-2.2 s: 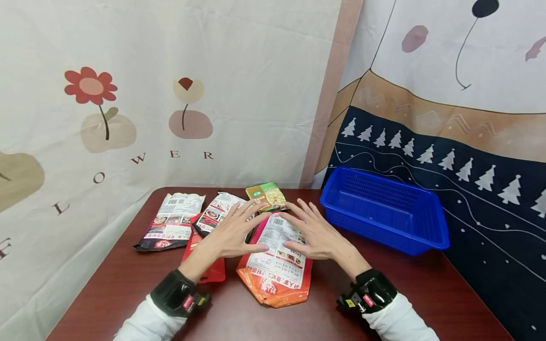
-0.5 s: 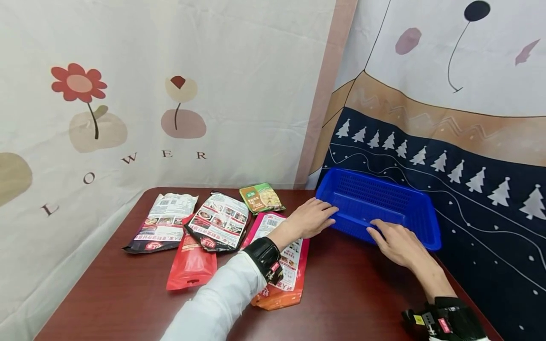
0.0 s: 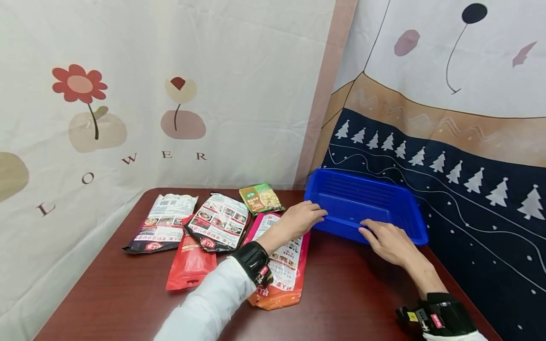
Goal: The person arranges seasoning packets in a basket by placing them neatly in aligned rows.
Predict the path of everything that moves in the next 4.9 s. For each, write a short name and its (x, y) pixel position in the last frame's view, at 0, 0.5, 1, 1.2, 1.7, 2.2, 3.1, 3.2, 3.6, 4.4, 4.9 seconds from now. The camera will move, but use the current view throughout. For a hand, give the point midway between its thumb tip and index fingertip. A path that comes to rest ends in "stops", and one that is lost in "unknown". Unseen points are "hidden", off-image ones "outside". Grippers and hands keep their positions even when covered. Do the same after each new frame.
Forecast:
blue plastic basket: (365, 207) (346, 205) (342, 205) (343, 205) (348, 207) stops
orange and pink seasoning packet: (281, 260) (271, 262) (266, 262) (266, 262) (266, 262) (266, 262) (264, 263) (264, 263) (260, 269) (256, 247) (274, 212)
left hand: (328, 219) (315, 222) (312, 223) (312, 224) (286, 215) (269, 221) (262, 236) (261, 238) (257, 237) (252, 222) (261, 193)
right hand: (363, 229) (350, 227) (347, 226) (346, 227) (332, 232) (308, 247) (302, 246) (301, 248) (301, 251) (301, 228) (318, 189)

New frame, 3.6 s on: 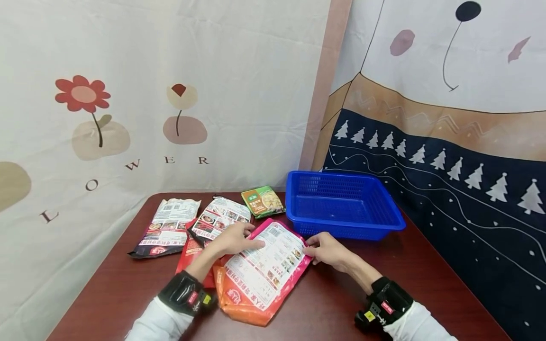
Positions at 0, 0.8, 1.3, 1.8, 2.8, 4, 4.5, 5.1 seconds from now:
orange and pink seasoning packet: (264, 270) (259, 249) (275, 213) (281, 199) (264, 179) (272, 171) (283, 206) (283, 213)
left hand: (260, 238) (254, 223) (263, 195) (266, 182) (242, 170) (229, 163) (245, 178) (261, 209)
right hand: (303, 252) (302, 228) (318, 189) (323, 167) (292, 182) (302, 186) (309, 208) (308, 214)

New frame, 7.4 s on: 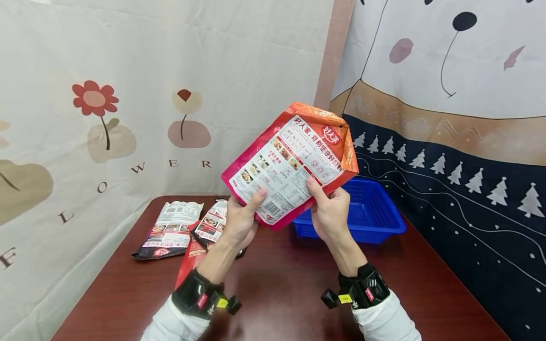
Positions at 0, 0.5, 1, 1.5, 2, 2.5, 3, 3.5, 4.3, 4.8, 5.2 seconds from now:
orange and pink seasoning packet: (291, 164) (302, 175) (296, 189) (298, 188) (299, 186) (283, 172) (283, 169) (295, 174) (298, 176) (308, 172) (314, 172)
left hand: (264, 185) (254, 181) (278, 206) (283, 212) (284, 209) (275, 195) (271, 191) (272, 192) (285, 197) (296, 205) (279, 192)
right hand: (311, 172) (320, 178) (317, 188) (318, 188) (318, 187) (319, 168) (296, 183) (293, 186) (314, 179) (323, 172) (335, 165)

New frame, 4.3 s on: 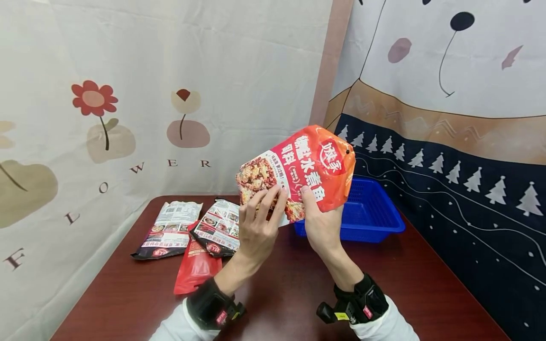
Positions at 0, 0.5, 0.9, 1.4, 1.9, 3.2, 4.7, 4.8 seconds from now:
blue plastic basket: (352, 210) (352, 210) (352, 210) (352, 210) (352, 210) (328, 212) stops
orange and pink seasoning packet: (297, 174) (307, 170) (311, 169) (342, 158) (369, 153) (375, 152) (366, 176) (366, 178)
small green seasoning packet: (268, 204) (268, 204) (268, 204) (268, 204) (268, 204) (254, 206) stops
left hand: (284, 196) (295, 204) (278, 191) (284, 197) (312, 211) (302, 234) stops
right hand: (313, 178) (322, 170) (334, 164) (362, 160) (388, 154) (392, 155) (380, 175) (379, 177)

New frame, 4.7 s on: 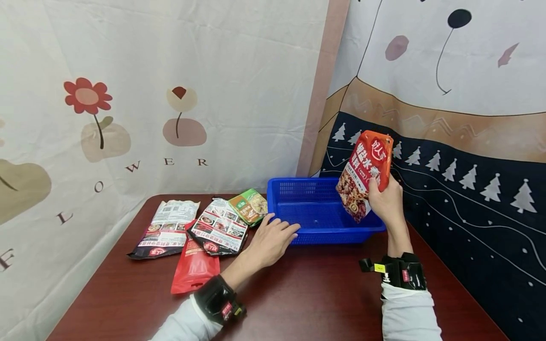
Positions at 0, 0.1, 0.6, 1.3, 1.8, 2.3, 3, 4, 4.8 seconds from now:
orange and pink seasoning packet: (364, 175) (364, 177) (360, 185) (354, 190) stops
left hand: (300, 232) (301, 232) (300, 232) (300, 232) (300, 233) (300, 232) (300, 232) (263, 209) (200, 190)
right hand: (377, 173) (376, 175) (371, 181) (364, 184) (365, 185) (366, 179) (383, 166) (338, 166) (261, 201)

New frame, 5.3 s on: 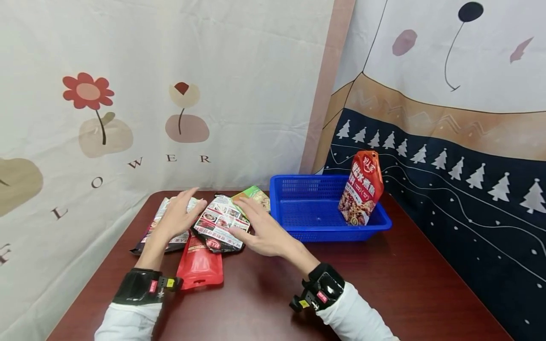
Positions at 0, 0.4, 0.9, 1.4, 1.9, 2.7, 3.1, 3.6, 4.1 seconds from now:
black and white seasoning packet: (221, 224) (221, 224) (225, 224) (225, 224) (225, 223) (218, 217) (224, 210) (226, 202) (250, 192)
left hand: (200, 196) (209, 203) (214, 209) (214, 212) (213, 209) (210, 196) (213, 190) (204, 182) (219, 177)
right hand: (231, 216) (231, 225) (239, 233) (242, 242) (242, 241) (239, 226) (234, 213) (239, 201) (267, 180)

